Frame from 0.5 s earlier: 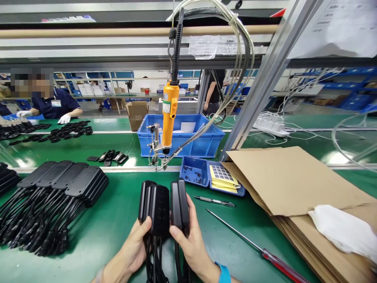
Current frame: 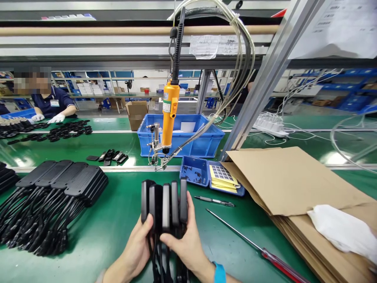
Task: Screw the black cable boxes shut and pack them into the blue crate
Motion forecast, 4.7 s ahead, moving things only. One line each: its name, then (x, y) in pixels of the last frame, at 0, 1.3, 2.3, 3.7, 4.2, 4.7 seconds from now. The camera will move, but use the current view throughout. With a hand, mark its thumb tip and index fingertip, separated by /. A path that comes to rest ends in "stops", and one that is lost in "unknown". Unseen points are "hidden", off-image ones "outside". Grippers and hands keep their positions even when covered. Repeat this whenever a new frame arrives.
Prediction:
right hand: (164, 231)/(186, 194) (178, 215)/(169, 196) (203, 201)/(189, 175) unknown

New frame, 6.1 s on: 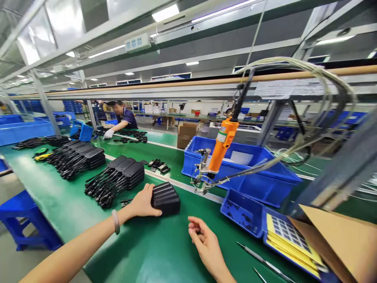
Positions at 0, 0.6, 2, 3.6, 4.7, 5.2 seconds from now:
orange electric screwdriver: (222, 145) (222, 145) (252, 123) (295, 119) (270, 136) (281, 143)
stack of black cable boxes: (165, 199) (183, 220) (200, 219) stops
left hand: (160, 211)/(158, 191) (170, 236)/(181, 201) (196, 224)/(203, 215) (200, 236)/(203, 215) (196, 221)/(202, 214) (196, 222)/(202, 214)
right hand: (188, 228)/(187, 220) (183, 242)/(194, 208) (246, 128)/(228, 136) (295, 121)/(267, 125) (267, 145)/(238, 150) (273, 154)/(243, 156)

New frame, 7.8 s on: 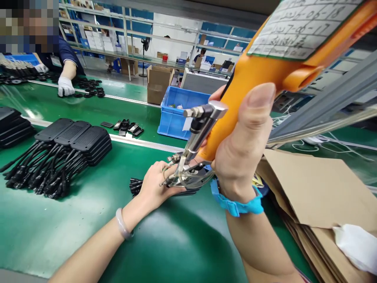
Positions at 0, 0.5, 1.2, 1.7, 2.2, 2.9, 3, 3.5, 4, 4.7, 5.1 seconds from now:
orange electric screwdriver: (271, 71) hidden (312, 85) (358, 95) (305, 58) (284, 85) (294, 90) (264, 30) (223, 73) (212, 81) hidden
black cable box: (168, 161) (156, 153) (155, 157) stops
left hand: (184, 188)/(181, 166) (151, 159)/(150, 151) (177, 189)/(180, 174) (175, 187)/(179, 174) (175, 186)/(181, 173) (176, 188)/(181, 174) (176, 188)/(181, 174) (176, 189)/(182, 174) (184, 194)/(183, 174) (182, 192)/(181, 173) (178, 189)/(177, 166)

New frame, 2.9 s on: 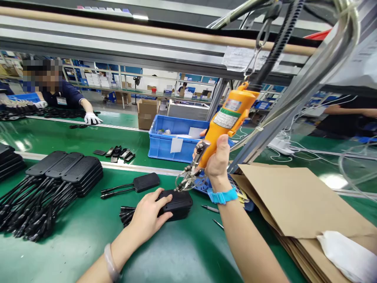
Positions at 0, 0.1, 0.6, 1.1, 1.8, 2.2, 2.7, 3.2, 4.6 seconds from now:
orange electric screwdriver: (226, 124) (230, 128) (197, 101) (183, 120) (176, 124) (238, 78) (203, 118) (212, 127) (236, 131)
left hand: (167, 213)/(171, 198) (167, 214)/(172, 197) (167, 214)/(172, 197) (175, 219)/(173, 198) (173, 217)/(172, 197) (169, 214)/(167, 189) (169, 213)/(168, 198) (170, 215)/(168, 194) (167, 216)/(174, 201)
right hand: (221, 134)/(202, 137) (227, 137)/(206, 137) (195, 107)/(177, 114) (160, 131)/(167, 130) (157, 143)/(163, 134) (197, 115)/(200, 104) (173, 145)/(179, 141) (175, 155)/(181, 149) (205, 151)/(208, 148)

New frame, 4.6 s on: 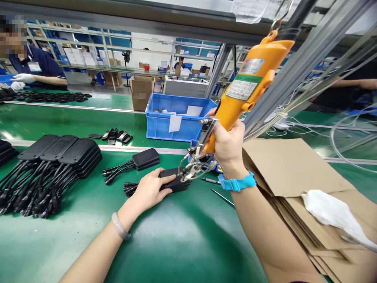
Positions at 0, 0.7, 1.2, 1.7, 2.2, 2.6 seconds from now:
orange electric screwdriver: (242, 93) (299, 49) (231, 87) (231, 94) (249, 49) (195, 81)
right hand: (207, 121)/(210, 117) (273, 71)/(241, 76) (230, 96)/(202, 101) (231, 107)/(203, 113) (259, 42)/(216, 63) (197, 89)/(174, 102)

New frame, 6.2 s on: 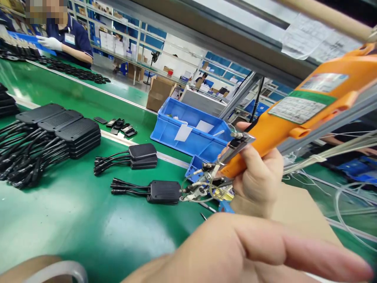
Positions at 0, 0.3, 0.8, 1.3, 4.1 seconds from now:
orange electric screwdriver: (293, 114) (295, 113) (295, 113) (292, 115) (274, 121)
right hand: (240, 140)/(237, 136) (240, 139)/(239, 131) (236, 140)/(238, 131) (236, 138)/(236, 131) (234, 136)/(233, 123)

